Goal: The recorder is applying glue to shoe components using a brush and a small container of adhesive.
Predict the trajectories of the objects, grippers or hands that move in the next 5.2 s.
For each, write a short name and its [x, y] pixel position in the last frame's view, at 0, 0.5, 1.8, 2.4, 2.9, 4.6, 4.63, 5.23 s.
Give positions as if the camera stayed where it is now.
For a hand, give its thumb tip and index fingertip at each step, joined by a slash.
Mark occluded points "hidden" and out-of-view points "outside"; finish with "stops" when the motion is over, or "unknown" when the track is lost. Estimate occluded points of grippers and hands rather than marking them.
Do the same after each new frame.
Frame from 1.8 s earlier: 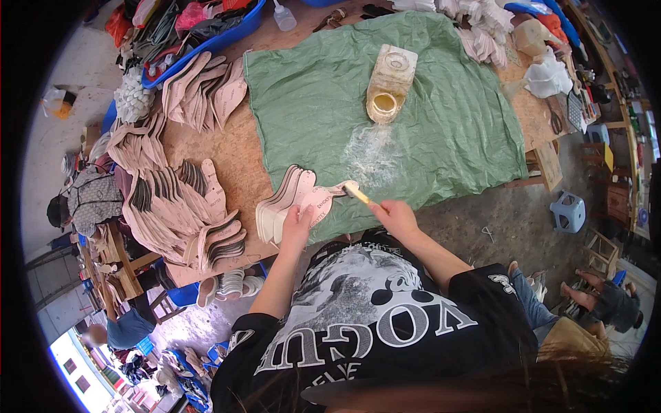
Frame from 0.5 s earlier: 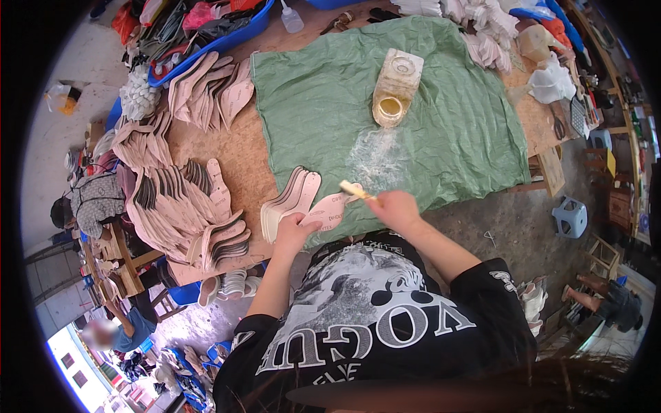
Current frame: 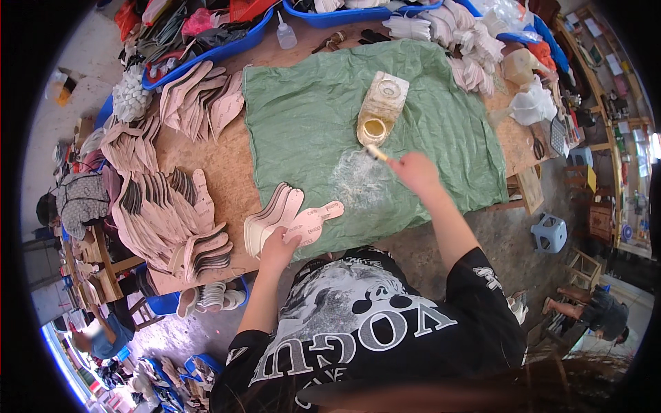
yellow-handled glue brush: [381, 156] [384, 127] [332, 219] [316, 218] [313, 219] [361, 178] [360, 178] [382, 157]
pink insole with cream toe: [309, 223] [298, 214] [307, 213] [308, 220] [312, 225] [196, 240] stops
left hand: [300, 239]/[288, 233] [292, 235]/[279, 223] [285, 227]/[290, 224] [285, 231]/[287, 231] [295, 239]/[291, 237] [181, 277]/[168, 261] [180, 280]/[165, 264] [258, 227]/[264, 232]
right hand: [388, 164]/[402, 173] [393, 134]/[404, 134] [343, 227]/[356, 233] [325, 225]/[341, 226] [321, 226]/[334, 233] [375, 192]/[382, 206] [372, 193]/[380, 207] [393, 169]/[406, 181]

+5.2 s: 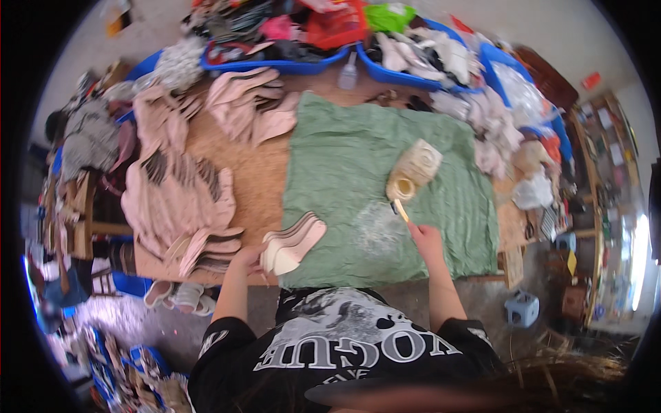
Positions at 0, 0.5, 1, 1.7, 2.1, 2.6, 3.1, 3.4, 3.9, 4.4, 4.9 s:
yellow-handled glue brush: [403, 214] [407, 191] [412, 195] [353, 269] [346, 260] [352, 247] [330, 264] [392, 219] [408, 192] [400, 201] [330, 272]
pink insole with cream toe: [288, 231] [284, 230] [270, 221] [320, 256] [317, 254] [310, 259] [320, 264] [315, 258] [314, 242] [318, 252] [321, 251]
left hand: [267, 245]/[271, 252] [257, 238]/[269, 244] [261, 238]/[260, 236] [316, 264]/[316, 256] [312, 262]/[313, 255] [303, 268]/[303, 261] [309, 275]/[302, 278] [306, 271]/[293, 267] [296, 265]/[287, 247] [307, 264]/[302, 250] [305, 255]/[307, 247]
right hand: [410, 226]/[417, 239] [413, 196]/[422, 196] [417, 202]/[427, 210] [363, 284]/[374, 289] [353, 273]/[361, 281] [357, 256]/[366, 265] [342, 275]/[353, 280] [398, 227]/[407, 239] [418, 198]/[419, 200] [404, 213]/[411, 225] [337, 283]/[343, 294]

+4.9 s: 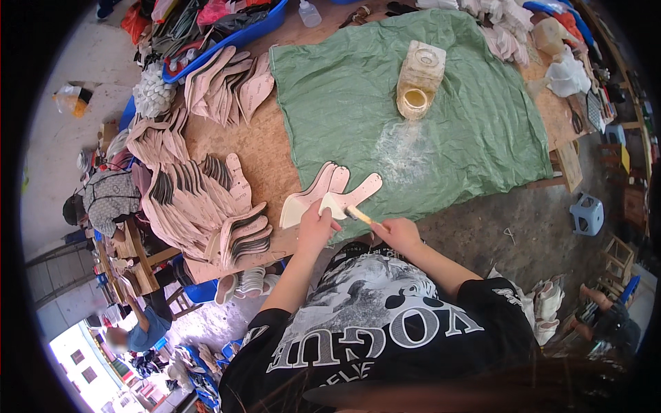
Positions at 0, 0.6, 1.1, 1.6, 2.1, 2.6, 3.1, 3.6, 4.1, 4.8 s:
yellow-handled glue brush: [364, 218] [383, 198] [357, 207] [342, 209] [351, 210] [365, 170] [366, 169] [418, 122] [419, 101] [423, 108]
pink insole with cream toe: [347, 199] [344, 206] [343, 210] [348, 210] [336, 178] [276, 178] [230, 226] stops
pink insole with cream toe: hidden hidden hidden hidden hidden [304, 196] [304, 196] [304, 196] [289, 185] [318, 202]
left hand: [328, 210]/[330, 200] [320, 219]/[326, 211] [320, 222]/[326, 218] [329, 226]/[329, 223] [306, 213]/[311, 200] [253, 227]/[253, 214] [229, 264]/[210, 251] [298, 205]/[303, 208] [280, 206]/[276, 199] [317, 221]/[320, 203]
right hand: [373, 229]/[385, 237] [391, 209]/[404, 220] [368, 214]/[385, 218] [354, 217]/[365, 228] [368, 222]/[383, 226] [380, 185]/[400, 194] [378, 183]/[397, 192] [431, 135]/[446, 149] [427, 104]/[441, 103] [430, 112]/[446, 116]

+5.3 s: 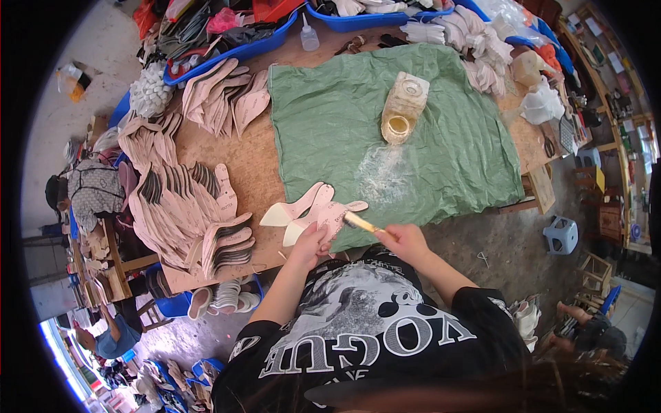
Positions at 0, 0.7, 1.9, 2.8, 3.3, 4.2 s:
yellow-handled glue brush: [364, 224] [374, 216] [407, 133] [364, 197] [367, 215] [342, 221]
left hand: [325, 227]/[330, 224] [318, 228]/[322, 226] [319, 241]/[301, 221] [320, 222]/[317, 214] [314, 221]/[314, 213] [314, 229]/[315, 226]
right hand: [378, 235]/[391, 241] [381, 225]/[393, 235] [415, 138]/[427, 143] [379, 205]/[392, 216] [371, 229]/[383, 237] [354, 229]/[368, 230]

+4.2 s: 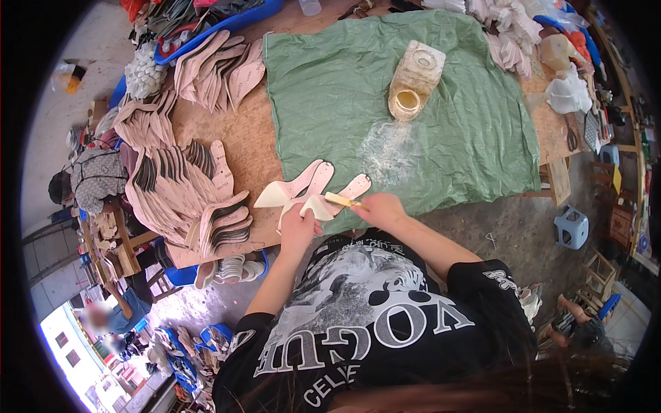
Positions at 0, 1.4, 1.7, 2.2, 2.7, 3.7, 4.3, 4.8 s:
yellow-handled glue brush: [343, 200] [351, 209] [369, 175] [287, 188] [258, 186] [280, 142] [322, 128] [418, 127]
pink insole with cream toe: [333, 203] [341, 192] [327, 169] [281, 147] [265, 163] [211, 199] [219, 205] [219, 205]
left hand: [311, 210]/[313, 206] [316, 207]/[319, 204] [292, 206]/[295, 198] [231, 225]/[236, 218] [222, 229]/[226, 222] [195, 236]/[191, 234] [274, 201]/[258, 187] [294, 204]/[279, 193]
right hand: [355, 210]/[370, 212] [362, 220]/[377, 225] [383, 193]/[397, 200] [301, 205]/[326, 204] [271, 201]/[294, 199] [292, 155]/[318, 155] [338, 141]/[363, 149] [427, 138]/[447, 147]

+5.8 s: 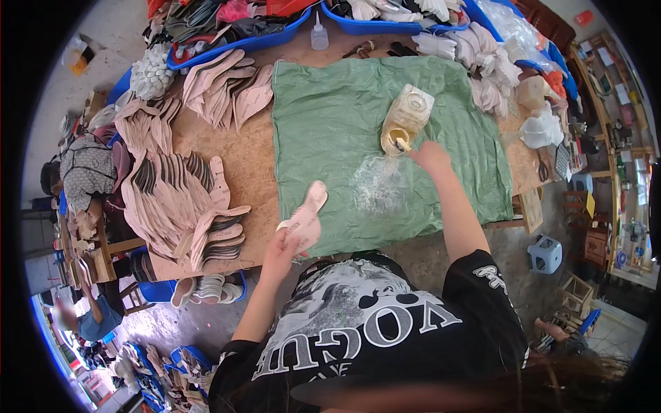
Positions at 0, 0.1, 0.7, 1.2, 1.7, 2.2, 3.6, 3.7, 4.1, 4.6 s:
yellow-handled glue brush: [405, 146] [404, 144] [353, 234] [353, 223] [361, 209] [335, 225] [387, 174] [365, 203] [338, 239] [351, 235]
pink insole with cream toe: [305, 226] [320, 227] [325, 216] [321, 214] [323, 223] [326, 229] [331, 222] stops
left hand: [294, 234]/[297, 229] [309, 237]/[314, 231] [316, 221]/[322, 218] [308, 217]/[312, 219] [310, 228]/[313, 223] [315, 237]/[310, 243] [309, 230]/[308, 221] [307, 229]/[310, 223] [304, 221]/[310, 220] [304, 223]/[309, 220]
right hand: [411, 151]/[424, 155] [409, 153]/[421, 159] [364, 250]/[373, 256] [360, 238]/[367, 248] [363, 220]/[372, 230] [344, 241]/[357, 245] [396, 185]/[406, 195] [376, 215]/[385, 226] [347, 251]/[355, 258] [356, 246]/[364, 257]

